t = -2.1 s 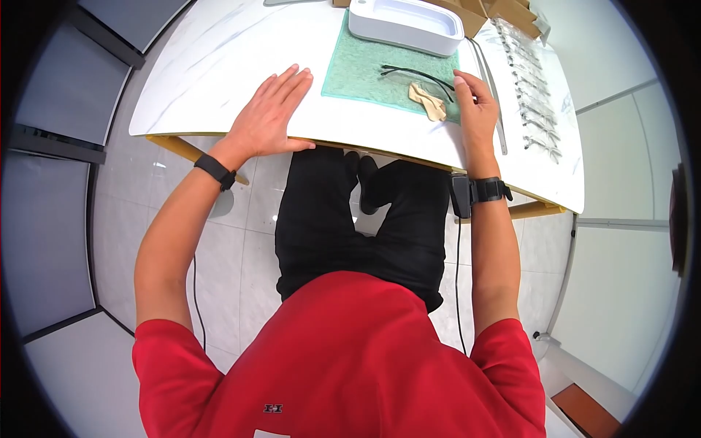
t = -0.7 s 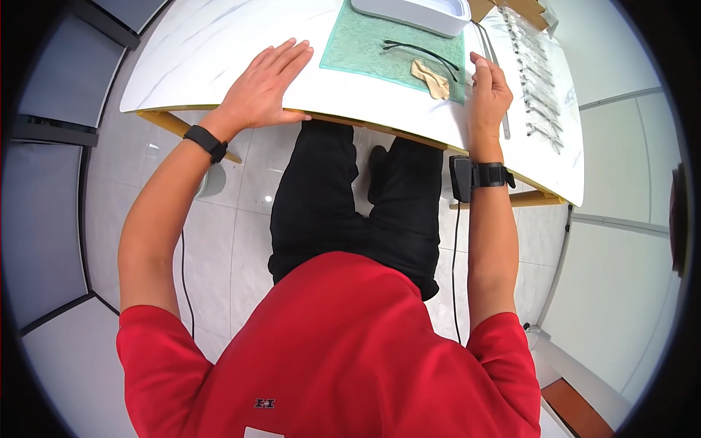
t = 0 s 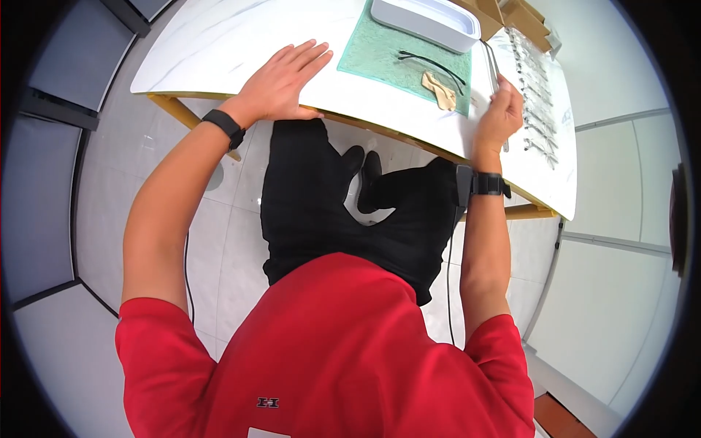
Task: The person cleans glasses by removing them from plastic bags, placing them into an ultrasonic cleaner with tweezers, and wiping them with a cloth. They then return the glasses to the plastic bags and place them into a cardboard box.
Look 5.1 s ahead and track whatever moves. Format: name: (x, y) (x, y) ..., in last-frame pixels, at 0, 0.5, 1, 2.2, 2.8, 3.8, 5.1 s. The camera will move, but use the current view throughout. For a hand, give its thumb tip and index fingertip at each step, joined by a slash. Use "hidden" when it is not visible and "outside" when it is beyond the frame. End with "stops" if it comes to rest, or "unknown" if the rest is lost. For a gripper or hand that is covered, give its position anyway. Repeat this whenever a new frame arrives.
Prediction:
clear plastic bag: hidden hidden hidden (376, 166) (359, 175) (384, 177) (397, 134)
left hand: (314, 107)/(332, 53) (315, 109)/(332, 51) (306, 106)/(331, 49) (323, 111)/(342, 52) (336, 172)/(343, 174) (344, 168)/(352, 182) (344, 126)/(348, 133)
right hand: (504, 86)/(497, 79) (379, 173)/(382, 160) (374, 166)/(374, 153) (405, 166)/(398, 157) (393, 166)/(381, 161) (433, 161)/(421, 163) (449, 134)/(443, 134)

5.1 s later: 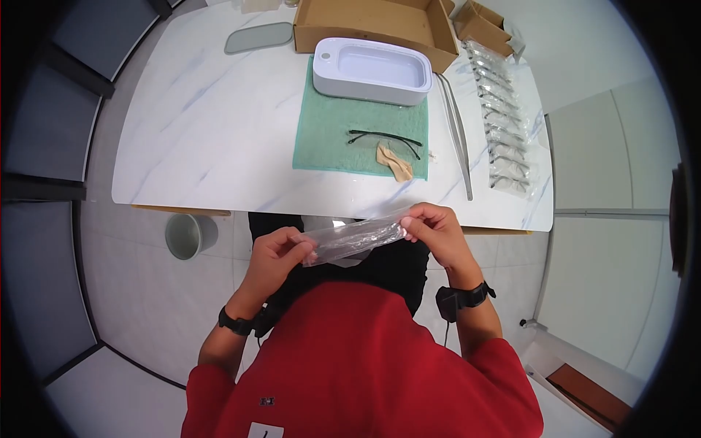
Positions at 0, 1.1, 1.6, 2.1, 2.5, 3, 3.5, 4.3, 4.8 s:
clear plastic bag: (355, 238) (294, 182) (299, 138) (293, 137) (260, 137) (254, 115) (267, 131) (276, 137) (281, 142)
left hand: (308, 244)/(313, 248) (272, 195)/(280, 196) (283, 187)/(288, 174) (279, 191)/(283, 180) (260, 169)/(260, 170) (244, 163)/(251, 155) (260, 161)/(264, 158) (259, 168)/(271, 154) (280, 174)/(282, 173)
right hand: (404, 221)/(398, 220) (409, 180)/(411, 175) (416, 174)/(418, 170) (412, 171)/(412, 165) (421, 171)/(423, 161) (461, 163)/(474, 146) (452, 151)/(461, 134) (424, 145)/(425, 133) (417, 148)/(417, 119)

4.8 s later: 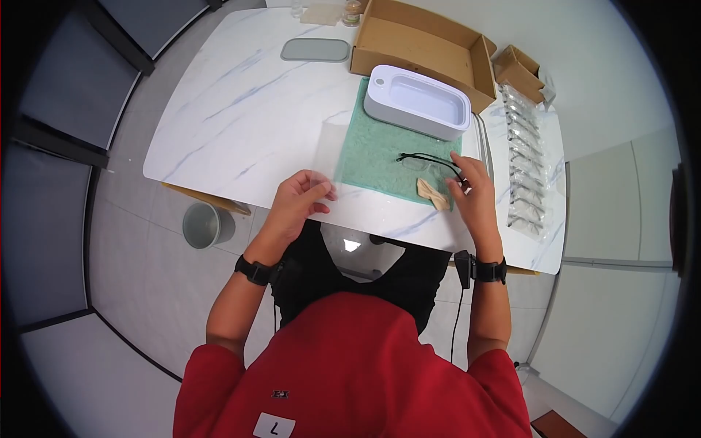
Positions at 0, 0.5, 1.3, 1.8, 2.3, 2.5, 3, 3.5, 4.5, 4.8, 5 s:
black-framed glasses: (432, 164) (432, 163) (436, 154) (427, 141) (363, 151) (373, 151) (379, 149) (388, 180) (390, 179) (391, 187) (430, 181)
clear plastic bag: (331, 154) (337, 158) (343, 160) (327, 152) (306, 153) (306, 152) (297, 154) (296, 159) (296, 157) (285, 164) (336, 242)
left hand: (325, 183)/(326, 183) (322, 182)/(331, 185) (327, 185)/(333, 185) (324, 185)/(327, 185) (308, 184)/(311, 184) (306, 182)/(311, 185) (304, 178)/(310, 177) (317, 177)/(318, 175) (324, 179)/(330, 174) (331, 187)/(334, 178) (334, 190)/(343, 184)
right hand: (450, 181)/(454, 155) (450, 174)/(450, 165) (462, 169)/(463, 159) (429, 147)/(431, 127) (369, 157)/(366, 143) (389, 156)/(384, 140) (410, 164)/(411, 160) (411, 203)/(411, 187) (413, 200)/(410, 184) (422, 204)/(414, 187) (448, 198)/(438, 185)

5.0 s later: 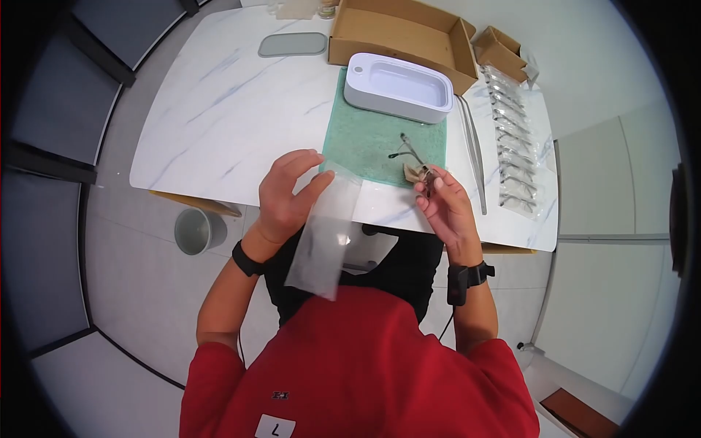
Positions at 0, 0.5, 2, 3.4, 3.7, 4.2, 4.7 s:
black-framed glasses: (417, 164) (370, 154) (366, 161) (349, 146) (346, 144) (375, 164) (385, 170)
clear plastic bag: (325, 232) (333, 224) (332, 178) (302, 159) stops
left hand: (320, 180)/(328, 172) (332, 178)/(346, 165) (348, 179)/(355, 170) (334, 156)/(344, 136) (331, 156)/(349, 144) (323, 152)/(341, 142) (325, 153)/(343, 142)
right hand: (437, 180)/(426, 167) (399, 168)/(383, 156) (395, 169)/(380, 161) (376, 159)/(363, 151) (372, 160)/(360, 151) (407, 184)/(400, 170) (406, 188)/(403, 174)

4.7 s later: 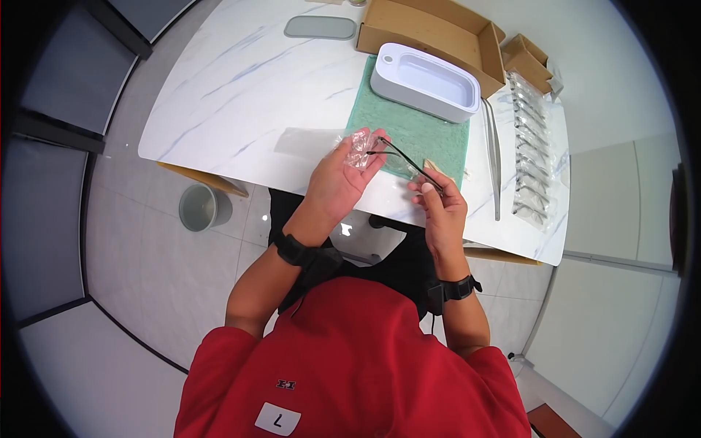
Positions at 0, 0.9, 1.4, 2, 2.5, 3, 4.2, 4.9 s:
black-framed glasses: (406, 163) (408, 165) (392, 172) (388, 171) (389, 171) (385, 171) (382, 169) (382, 164)
clear plastic bag: (323, 146) (323, 144) (325, 144) (332, 132) (336, 131) (336, 139) (342, 142) (376, 158)
left hand: (348, 139)/(367, 130) (348, 136)/(365, 131) (349, 135)/(368, 129) (359, 140)/(377, 135) (362, 143)/(382, 141) (347, 142)/(362, 130) (372, 160)/(383, 155) (376, 170)/(396, 169)
right hand: (426, 184)/(423, 170) (427, 190)/(427, 176) (410, 196)/(408, 182) (409, 187)/(406, 181) (404, 185)/(402, 179) (404, 186)/(404, 180) (408, 203)/(409, 187) (402, 192)/(407, 187)

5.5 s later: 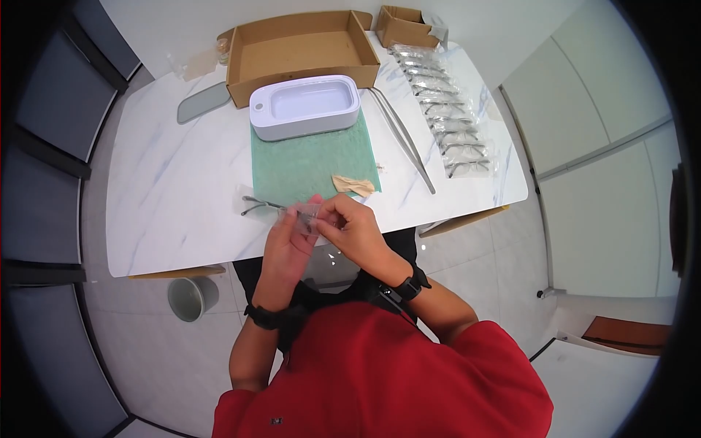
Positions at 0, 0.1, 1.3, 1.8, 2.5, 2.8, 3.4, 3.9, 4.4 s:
black-framed glasses: (282, 209) (281, 212) (278, 212) (352, 193) (476, 185) stops
clear plastic bag: (278, 208) (278, 211) (278, 213) (351, 195) (476, 186) stops
left hand: (287, 208)/(304, 201) (294, 209)/(311, 201) (315, 212)/(326, 204) (364, 217)/(370, 191) (341, 225)/(348, 211) (343, 224)/(349, 212) (340, 223)/(344, 211) (298, 229)/(298, 212) (284, 222)/(267, 189)
right hand: (317, 224)/(323, 213) (320, 221)/(326, 207) (327, 212)/(320, 194) (401, 193)/(396, 192) (501, 177)/(499, 181) (500, 177)/(505, 178) (481, 198)/(491, 194) (430, 187)/(438, 173) (415, 172)/(420, 150)

